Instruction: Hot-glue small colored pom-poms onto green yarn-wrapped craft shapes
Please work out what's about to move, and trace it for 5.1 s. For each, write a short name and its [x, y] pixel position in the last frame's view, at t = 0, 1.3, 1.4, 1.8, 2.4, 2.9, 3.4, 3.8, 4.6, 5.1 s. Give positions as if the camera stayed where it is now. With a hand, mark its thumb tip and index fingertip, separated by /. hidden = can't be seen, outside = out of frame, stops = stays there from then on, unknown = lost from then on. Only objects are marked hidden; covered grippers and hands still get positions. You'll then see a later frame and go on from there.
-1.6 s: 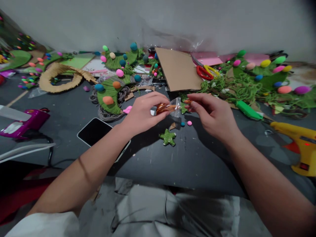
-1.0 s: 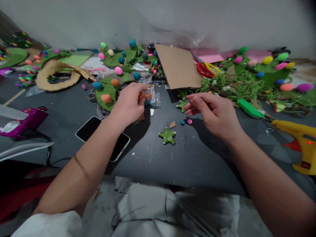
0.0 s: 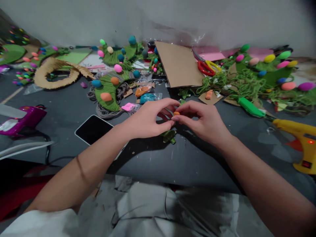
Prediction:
small orange clay ball: [176, 114] [175, 104] [178, 102] [179, 103] [178, 108] [176, 113] [173, 113] [179, 113] hidden hidden
left hand: [174, 125]/[182, 109] [172, 103]/[173, 103] [172, 103]/[173, 104] [176, 103]/[167, 107] [176, 108]/[169, 109] [175, 120]/[177, 112] [175, 121]/[177, 108] [175, 114]/[174, 108] [174, 111]/[172, 108] [171, 108]/[168, 107]
right hand: [174, 119]/[177, 116] [190, 104]/[183, 100] [189, 103]/[183, 106] [188, 106]/[184, 101] [181, 112]/[177, 106] [177, 119]/[174, 113] [176, 120]/[171, 115] [177, 116]/[173, 111] [181, 113]/[184, 117] [185, 113]/[182, 112]

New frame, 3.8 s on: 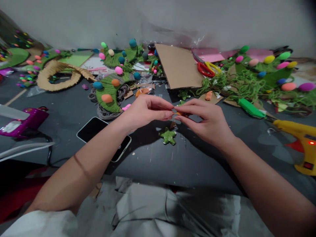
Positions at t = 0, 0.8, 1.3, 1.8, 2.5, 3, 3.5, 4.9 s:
small orange clay ball: [178, 114] hidden hidden [184, 110] hidden hidden hidden hidden
left hand: [175, 115]/[173, 109] [174, 112]/[171, 110] [171, 109]/[168, 108] [170, 108]/[168, 108] [168, 108]/[168, 108] [168, 108]/[167, 108] [168, 108]/[167, 107] [176, 111]/[173, 110]
right hand: [177, 117]/[172, 112] [180, 114]/[183, 118] [185, 114]/[182, 113] [184, 115]/[178, 108] [195, 109]/[191, 107] [199, 114]/[199, 122] [199, 115]/[204, 124] [175, 125]/[175, 109]

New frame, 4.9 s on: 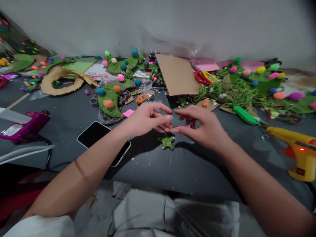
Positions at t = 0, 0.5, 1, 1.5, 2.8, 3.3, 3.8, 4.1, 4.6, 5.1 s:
clear bag of orange clay: [144, 98] [145, 97] [146, 100] [152, 99] [164, 119] [166, 119] [166, 115] [167, 111] [167, 118] [164, 106]
left hand: [175, 117]/[172, 116] [145, 97]/[144, 87] [146, 102]/[148, 99] [153, 103]/[158, 91] [169, 126]/[174, 115] [172, 128]/[175, 112] [171, 124]/[171, 111] [174, 121]/[174, 108] [174, 127]/[176, 114] [171, 115]/[169, 103]
right hand: [173, 131]/[173, 115] [187, 108]/[190, 125] [176, 119]/[180, 124] [183, 113]/[180, 107] [176, 122]/[172, 118] [173, 123]/[181, 117] [177, 116]/[176, 119] [180, 114]/[180, 121] [178, 120]/[179, 127] [187, 107]/[188, 111]

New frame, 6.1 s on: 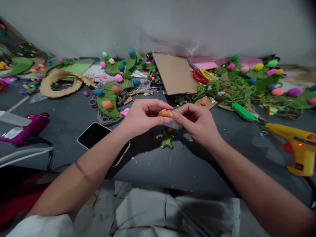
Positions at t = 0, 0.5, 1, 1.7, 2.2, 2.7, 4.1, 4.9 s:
clear bag of orange clay: [166, 114] [164, 106] [163, 112] [164, 115] [164, 111] [165, 113] stops
left hand: [174, 122]/[173, 111] [169, 115]/[167, 102] [167, 120]/[173, 111] [161, 122]/[172, 110] [162, 118]/[169, 111] [162, 118]/[171, 113] [164, 118]/[170, 112] [165, 119]/[168, 114]
right hand: [171, 115]/[178, 119] [180, 109]/[187, 114] [178, 114]/[174, 112] [177, 119]/[172, 118] [183, 115]/[181, 118] [178, 115]/[175, 117] stops

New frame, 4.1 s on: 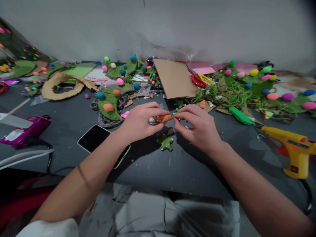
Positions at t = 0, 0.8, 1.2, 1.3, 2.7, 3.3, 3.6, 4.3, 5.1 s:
clear bag of orange clay: [163, 119] [164, 118] [142, 101] [138, 101] [134, 106] stops
peach clay lump: [202, 104] [202, 104] [203, 105] [203, 106] [186, 106] [192, 104] [186, 110] [185, 111] [181, 112]
small cardboard piece: [206, 107] [206, 107] [206, 107] [201, 108] [181, 106] [174, 107] stops
left hand: [164, 121]/[169, 116] [165, 123]/[167, 117] [146, 100]/[138, 98] [140, 98]/[133, 96] [177, 112]/[181, 103] [169, 113]/[173, 105] [182, 119]/[184, 104] [183, 116]/[182, 110] [178, 117]/[179, 114]
right hand: [177, 120]/[174, 120] [178, 119]/[176, 121] [199, 102]/[200, 111] [206, 97]/[205, 111] [189, 107]/[188, 105] [193, 105]/[192, 102] [186, 111]/[184, 108] [187, 110]/[184, 108] [190, 109]/[193, 107]

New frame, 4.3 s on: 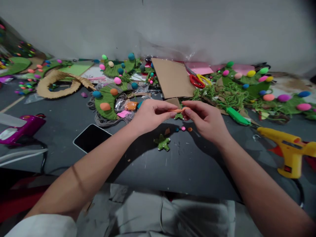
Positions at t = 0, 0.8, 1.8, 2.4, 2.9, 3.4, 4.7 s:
peach clay lump: [181, 111] [177, 112] [167, 110] [164, 110] hidden hidden hidden
small peach clay ball: hidden hidden [188, 113] [190, 119] [195, 118] [197, 130] [198, 130]
left hand: [180, 116]/[179, 110] [175, 117]/[176, 114] [170, 113]/[174, 109] [175, 115]/[169, 114] [172, 110]/[170, 112] [172, 111]/[170, 114] [171, 111]/[171, 112]
right hand: [184, 110]/[181, 108] [187, 110]/[190, 107] [186, 115]/[188, 113] [186, 118]/[190, 123] [196, 116]/[195, 118] [193, 130]/[201, 134] [196, 134]/[198, 132]

